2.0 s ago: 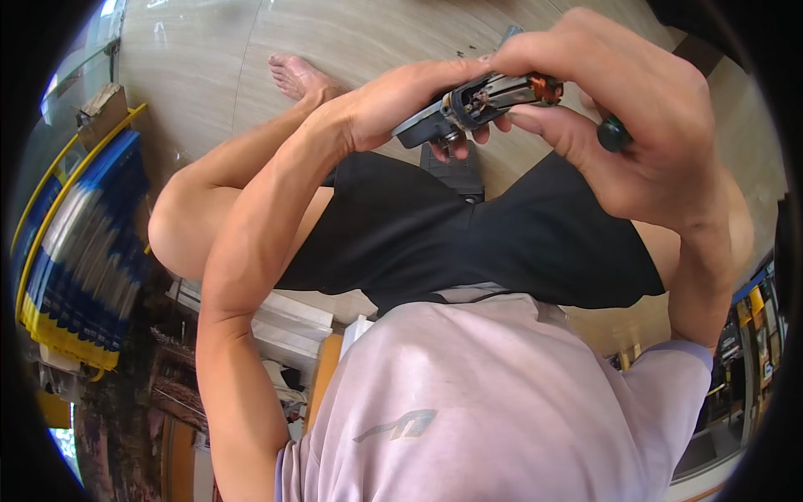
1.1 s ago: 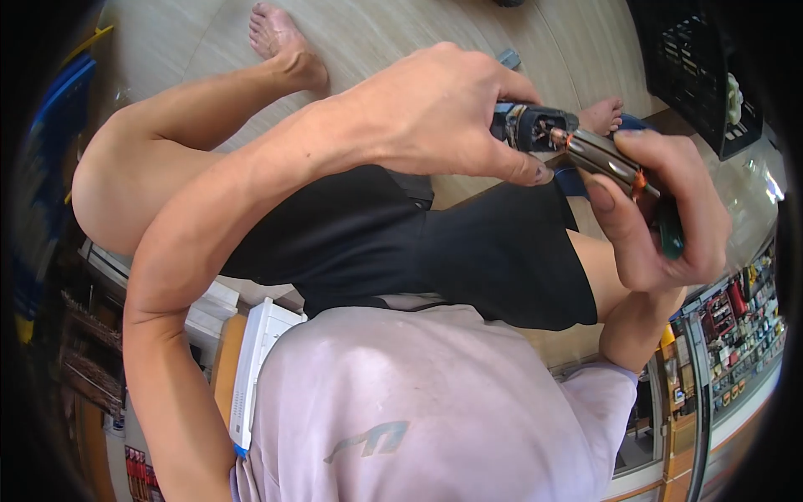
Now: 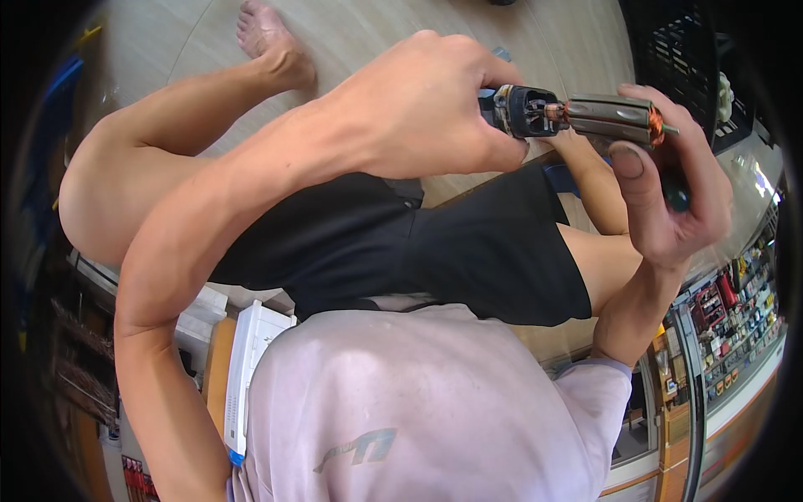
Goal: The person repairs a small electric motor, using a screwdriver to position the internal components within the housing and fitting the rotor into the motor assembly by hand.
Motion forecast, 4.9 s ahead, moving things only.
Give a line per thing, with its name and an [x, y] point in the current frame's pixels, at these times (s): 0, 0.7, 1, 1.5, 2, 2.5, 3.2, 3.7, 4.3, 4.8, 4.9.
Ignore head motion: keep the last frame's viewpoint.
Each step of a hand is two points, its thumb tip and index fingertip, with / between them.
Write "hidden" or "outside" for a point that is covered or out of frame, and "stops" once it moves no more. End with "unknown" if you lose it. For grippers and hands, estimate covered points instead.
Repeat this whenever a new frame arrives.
black motor gearbox housing: [517, 110] [507, 107] [509, 108] [510, 110] [503, 124] [494, 115] [496, 126] [499, 138] [495, 146] [485, 150] [483, 154]
copper-wound metal rotor: [610, 118] [600, 100] [583, 71] [569, 60] [518, 82] [447, 38] [494, 75] [552, 116] [561, 145] [551, 170] [549, 176]
green-handled screwdriver: [675, 195] [710, 144] [677, 128] [686, 143] [672, 141] [662, 139] [659, 138] [634, 124] [619, 121] [616, 124] [617, 127]
left hand: [504, 145]/[504, 114] [505, 151]/[488, 128] [510, 153]/[492, 140] [509, 163]/[516, 145] [501, 161]/[497, 140] [481, 163]/[519, 133] [482, 160]/[499, 142] [477, 169]/[495, 156] [477, 177]/[494, 166] [476, 177]/[511, 161] [472, 181]/[515, 160]
right hand: [616, 141]/[632, 88] [690, 100]/[652, 70] [753, 126]/[681, 97] [761, 153]/[694, 130] [753, 145]/[684, 121] [739, 139]/[670, 137] [741, 104]/[671, 119] [709, 89]/[633, 78] [661, 59]/[610, 68] [648, 63]/[611, 81] [648, 69]/[610, 87]

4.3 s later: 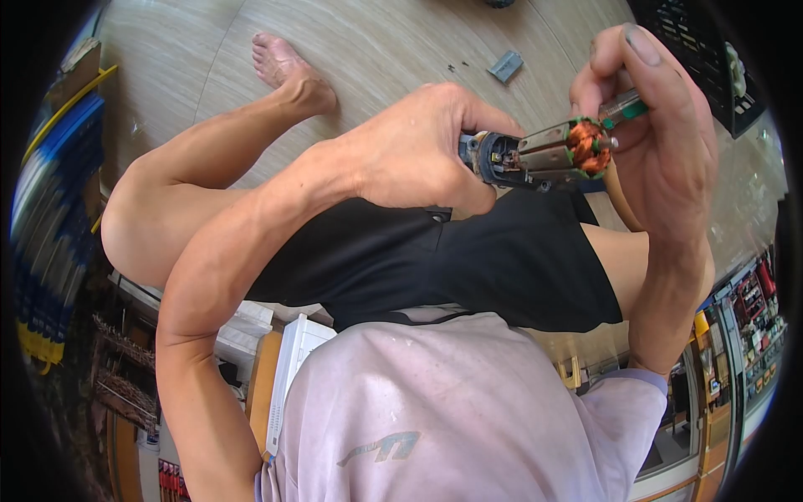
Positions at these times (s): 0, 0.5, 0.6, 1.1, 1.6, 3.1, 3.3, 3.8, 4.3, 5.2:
black motor gearbox housing: [496, 159] [488, 164] [487, 169] [485, 161] [497, 157] [506, 127] [493, 125] stops
copper-wound metal rotor: [562, 151] [556, 177] [554, 183] [557, 169] [575, 168] [571, 90] [559, 86] [567, 89] [573, 112] [573, 129]
green-handled screwdriver: [610, 118] [608, 121] [608, 125] [605, 128] [616, 116] [632, 115] [626, 113] [629, 112] [632, 111] [632, 118]
left hand: [480, 193]/[499, 180] [480, 193]/[516, 172] [477, 197]/[520, 171] [479, 195]/[513, 164] [486, 185]/[518, 151] [491, 161]/[500, 152] [479, 161]/[485, 152] [482, 157]/[486, 149] [482, 166]/[509, 141] [484, 158]/[503, 122]
right hand: [642, 39]/[593, 61] [630, 46]/[597, 75] [630, 54]/[597, 82] [638, 67]/[603, 86] [645, 55]/[615, 76] [682, 68]/[636, 79] [683, 66]/[635, 78] [681, 67]/[632, 81] [658, 67]/[620, 86] [649, 57]/[614, 87]

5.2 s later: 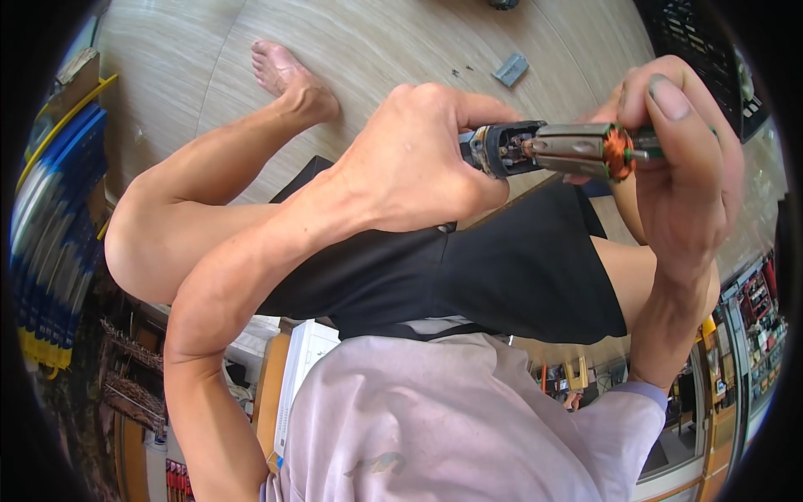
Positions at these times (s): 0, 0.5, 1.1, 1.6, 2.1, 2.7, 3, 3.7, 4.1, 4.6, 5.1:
black motor gearbox housing: [502, 148] [496, 144] [498, 136] [506, 140] [509, 140] [516, 154] [513, 160] [510, 161] [507, 154] [505, 143] [503, 138]
copper-wound metal rotor: [581, 149] [570, 118] [565, 106] [562, 98] [556, 83] [562, 106] [569, 122] [585, 143] [587, 136] [590, 127] [589, 118]
green-handled screwdriver: [645, 148] [625, 144] [637, 181] [643, 206] [645, 203] [653, 217] [637, 204] [644, 206] [634, 203] [640, 203] [625, 201]
left hand: [489, 181]/[508, 140] [488, 180]/[507, 147] [497, 175]/[513, 143] [504, 181]/[518, 154] [514, 190]/[516, 172] [519, 205]/[522, 184] [525, 207]/[533, 180] [533, 207]/[533, 165] [541, 205]/[539, 159] [535, 193]/[536, 144] [531, 185]/[534, 144]
right hand: [667, 83]/[626, 112] [665, 89]/[625, 117] [686, 155]/[638, 157] [666, 204]/[633, 188] [686, 193]/[643, 179] [681, 213]/[648, 209] [675, 215]/[643, 214] [696, 231]/[648, 213] [675, 227]/[639, 217] [690, 230]/[646, 210] [660, 236]/[626, 220]

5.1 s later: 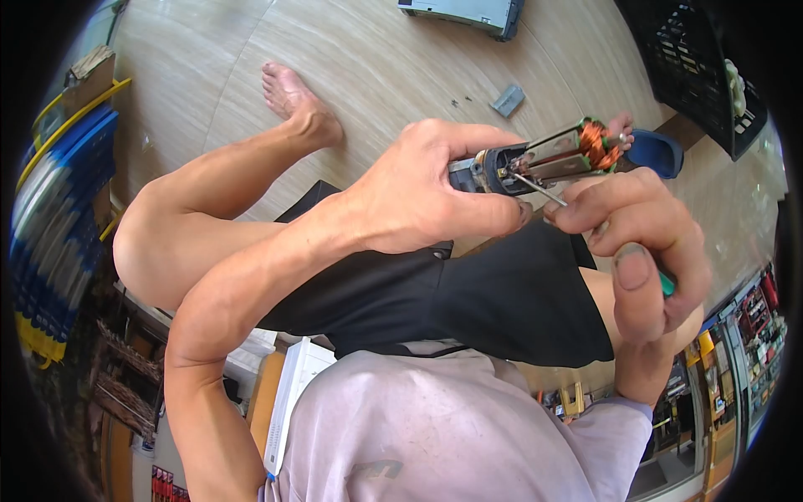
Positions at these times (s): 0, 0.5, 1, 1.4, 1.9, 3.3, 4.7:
black motor gearbox housing: [489, 171] [490, 161] [489, 153] [427, 44] [284, 70] [417, 80] [487, 127]
copper-wound metal rotor: [570, 151] [568, 137] [573, 151] [587, 196] [417, 82] [432, 34] [570, 83]
green-handled screwdriver: [595, 226] [615, 231] [608, 225] [642, 257] [654, 137] [626, 99] [685, 163]
left hand: [513, 214]/[520, 175] [515, 207]/[512, 164] [507, 201]/[509, 142] [419, 107]/outside [278, 49]/outside [462, 113]/[460, 100] [537, 192]/[507, 159]
right hand: [625, 256]/[598, 243] [654, 261]/[620, 243] [633, 246]/[603, 229] [670, 218]/[638, 203] [670, 115]/[665, 129] [641, 109]/[636, 78] [695, 186]/[699, 94]

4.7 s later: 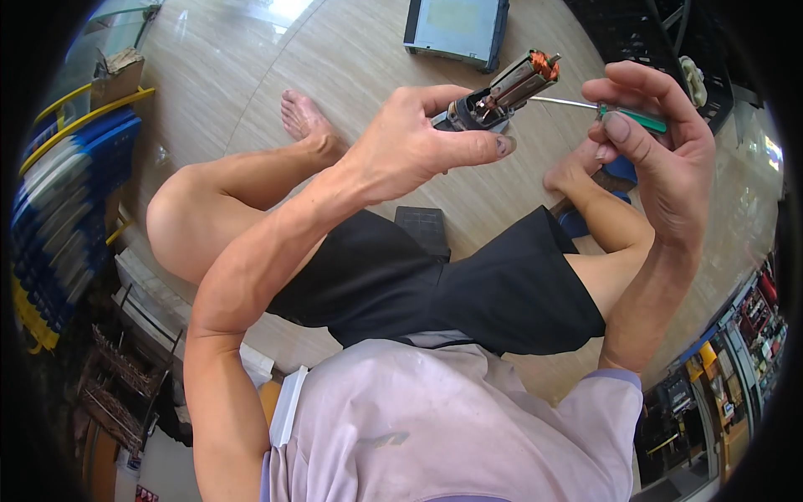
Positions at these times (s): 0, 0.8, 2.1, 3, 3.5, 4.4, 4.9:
black motor gearbox housing: [472, 114] [476, 132] [480, 148] [469, 137] [473, 127] [479, 132] [509, 162]
copper-wound metal rotor: [522, 80] [537, 114] [539, 162] [525, 156] [533, 146] [541, 111] [576, 181]
green-handled screwdriver: [605, 110] [611, 145] [593, 189] [558, 186] [566, 175] [632, 144] [641, 147]
left hand: [508, 150]/[488, 140] [496, 171]/[481, 138] [483, 182]/[472, 136] [462, 162]/[462, 126] [473, 153]/[467, 108] [502, 180]/[483, 143] [511, 202]/[503, 153]
right hand: [612, 119]/[608, 65] [543, 144]/[542, 82] [534, 175]/[533, 148] [507, 169]/[514, 148] [511, 155]/[521, 136] [635, 103]/[608, 69] [713, 150]/[657, 108]

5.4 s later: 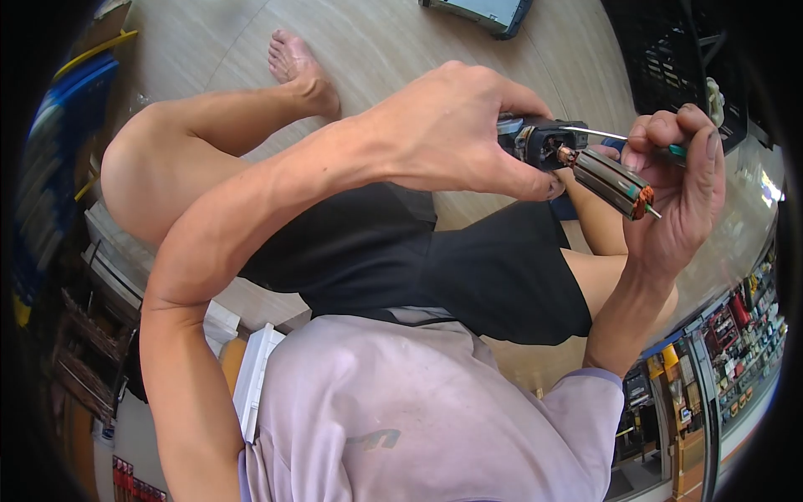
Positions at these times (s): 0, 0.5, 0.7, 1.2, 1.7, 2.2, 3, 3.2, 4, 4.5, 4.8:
black motor gearbox housing: [540, 141] [537, 138] [534, 135] [540, 127] [538, 122] [536, 104] [519, 142] [505, 141] [528, 140] [554, 145] [552, 146]
copper-wound metal rotor: [611, 182] [614, 184] [617, 176] [623, 153] [619, 135] [602, 130] [573, 123] [566, 121] [576, 125] [621, 121] [612, 118]
green-handled screwdriver: [652, 146] [636, 139] [632, 139] [576, 126] [615, 149] [656, 178] [619, 162] [614, 149] [638, 162] [673, 162] [667, 153]
left hand: [535, 188]/[527, 128] [526, 180]/[522, 127] [526, 174]/[522, 123] [543, 175]/[541, 130] [545, 194]/[542, 129] [595, 154]/[508, 119] [578, 119]/[546, 135] [578, 115]/[546, 125] [568, 73]/[552, 98] [642, 84]/[637, 146] [633, 71]/[633, 138]
right hand: [719, 152]/[682, 106] [708, 128]/[663, 90] [700, 130]/[656, 101] [711, 179]/[679, 129] [701, 185]/[671, 135] [665, 180]/[639, 134] [631, 153]/[613, 124] [629, 137]/[610, 113] [622, 139]/[609, 101] [660, 138]/[627, 101] [654, 140]/[627, 119]

